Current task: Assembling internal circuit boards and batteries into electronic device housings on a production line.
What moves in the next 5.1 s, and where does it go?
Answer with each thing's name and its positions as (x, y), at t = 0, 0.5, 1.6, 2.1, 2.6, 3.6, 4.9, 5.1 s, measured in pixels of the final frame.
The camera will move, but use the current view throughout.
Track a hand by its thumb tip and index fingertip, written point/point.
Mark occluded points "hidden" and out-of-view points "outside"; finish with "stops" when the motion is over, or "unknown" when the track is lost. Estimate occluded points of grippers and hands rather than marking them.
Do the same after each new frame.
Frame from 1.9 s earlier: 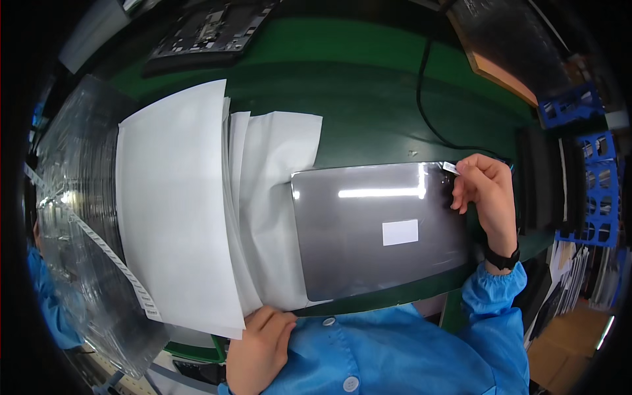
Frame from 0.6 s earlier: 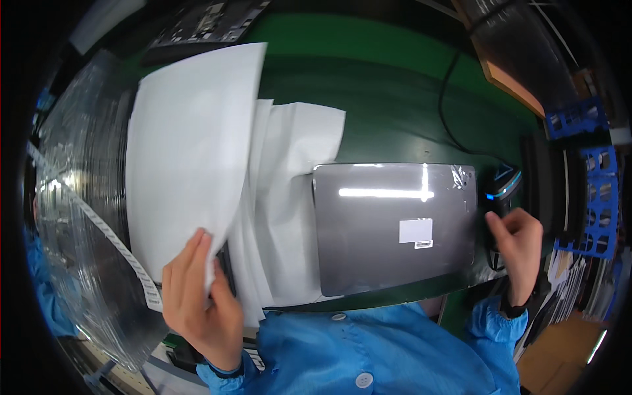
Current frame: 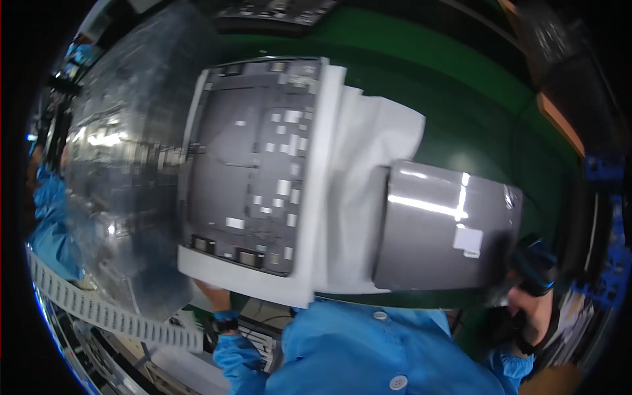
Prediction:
gray tablet housing: (447, 230) (447, 230) (486, 242) (445, 187) (466, 210) stops
black and blue barcode scanner: (531, 267) (510, 284) (525, 219) (544, 209) (545, 203) (583, 262) (530, 218) (528, 199)
small barcode sticker: (472, 254) (472, 254) (489, 259) (444, 240) hidden hidden hidden hidden
left hand: (219, 269)/(212, 264) (178, 285)/(172, 286) (447, 335)/(437, 264) (427, 302)/(432, 267) (477, 332)/(496, 297) unknown
right hand: (510, 297)/(516, 264) (490, 321)/(491, 293) (503, 239)/(503, 231) (524, 221)/(525, 215) (532, 214)/(528, 206) (539, 272)/(549, 229) (513, 239)/(516, 233) (516, 219)/(526, 209)

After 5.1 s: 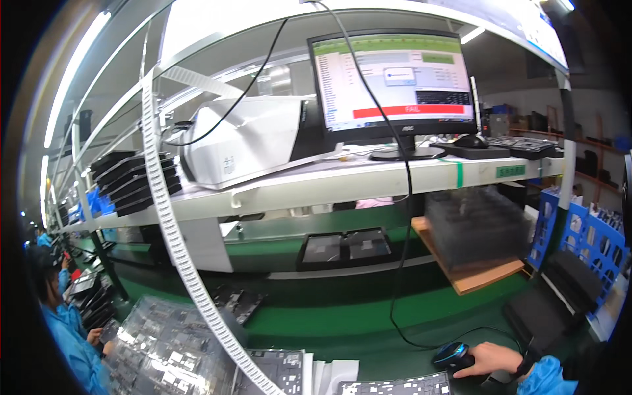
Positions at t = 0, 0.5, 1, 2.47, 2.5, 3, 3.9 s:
black and blue barcode scanner: (452, 356) (451, 355) (451, 355) outside outside (477, 346) (435, 349)
black computer mouse: (471, 142) (472, 144) (467, 144) hidden hidden (462, 155) hidden
right hand: (459, 370)/(470, 358) (474, 148)/(474, 138) (475, 145)/(465, 139) outside outside (482, 363)/(488, 359) outside

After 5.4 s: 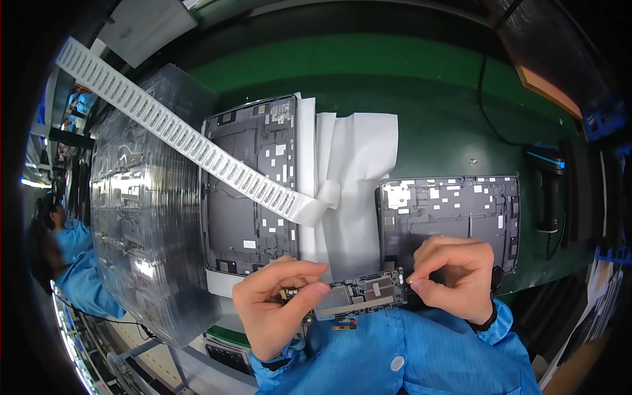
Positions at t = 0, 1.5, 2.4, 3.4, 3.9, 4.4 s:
gray tablet housing: (449, 225) (449, 225) (449, 225) (417, 97) (372, 34) (372, 34)
long strip of barcode labels: (183, 138) (183, 138) (183, 138) (183, 138) (183, 138) (172, 89)
narrow circuit board: (351, 295) (341, 296) (400, 304) (403, 92) (374, 27) (374, 27)
left hand: (324, 285)/(318, 265) (323, 277)/(314, 254) (426, 249)/(412, 186) (397, 266)/(382, 217) (280, 264)/(268, 260) (296, 223)/(274, 214)
right hand: (415, 281)/(414, 276) (409, 291)/(411, 288) (454, 284)/(457, 270) (447, 149)/(456, 106) (424, 90)/(425, 70) (314, 220)/(315, 200)

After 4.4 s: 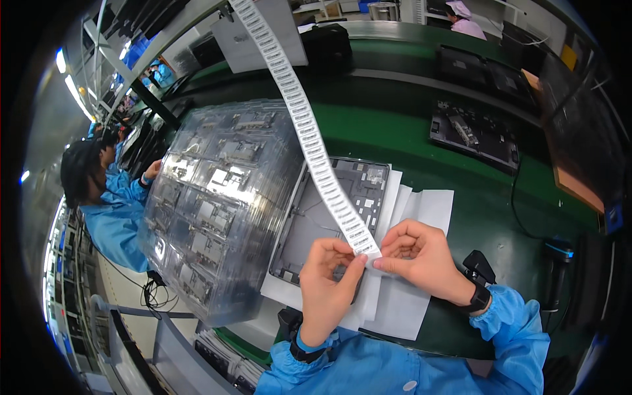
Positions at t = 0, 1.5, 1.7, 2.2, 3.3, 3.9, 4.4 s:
gray tablet housing: (326, 222) (326, 222) (326, 222) (326, 222) hidden (264, 222) (454, 307)
small barcode sticker: hidden hidden hidden (345, 271) (588, 273) (574, 306) (555, 338)
long strip of barcode labels: (304, 123) (329, 161) (320, 157) (328, 136) hidden (311, 99) (311, 99)
black foam pad: (590, 276) (590, 276) (590, 276) (590, 276) (591, 272) hidden (469, 259)
left hand: (362, 257)/(349, 246) (301, 326)/(296, 325) (321, 297)/(310, 289) (334, 276)/(338, 262) (340, 309)/(340, 300) (262, 299)/(261, 287) (451, 296)/(432, 254)
right hand: (378, 258)/(381, 245) (338, 286)/(337, 275) (343, 287)/(344, 276) (356, 279)/(353, 262) (576, 301)/(596, 284) unknown

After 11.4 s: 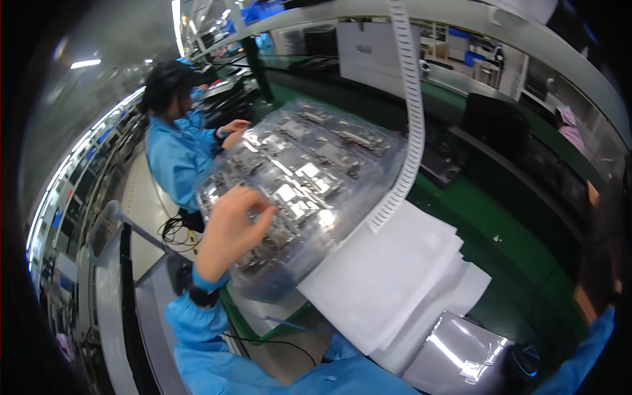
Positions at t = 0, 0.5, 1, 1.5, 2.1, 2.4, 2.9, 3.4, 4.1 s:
gray tablet housing: (459, 357) (459, 357) (459, 357) (459, 357) (461, 379) outside (482, 373) stops
black and blue barcode scanner: (523, 360) (518, 369) (482, 391) (530, 377) (545, 357) stops
narrow circuit board: hidden hidden (439, 372) (421, 369) (390, 394) (407, 386) (396, 364) (419, 358) (433, 356)
left hand: (266, 210)/(260, 204) (287, 196)/(276, 190) (430, 358)/(432, 355) (412, 331)/(407, 346) (406, 373)/(417, 371) (404, 363)/outside (398, 365)/(408, 351) (425, 359)/(430, 340) (427, 344)/(433, 361)

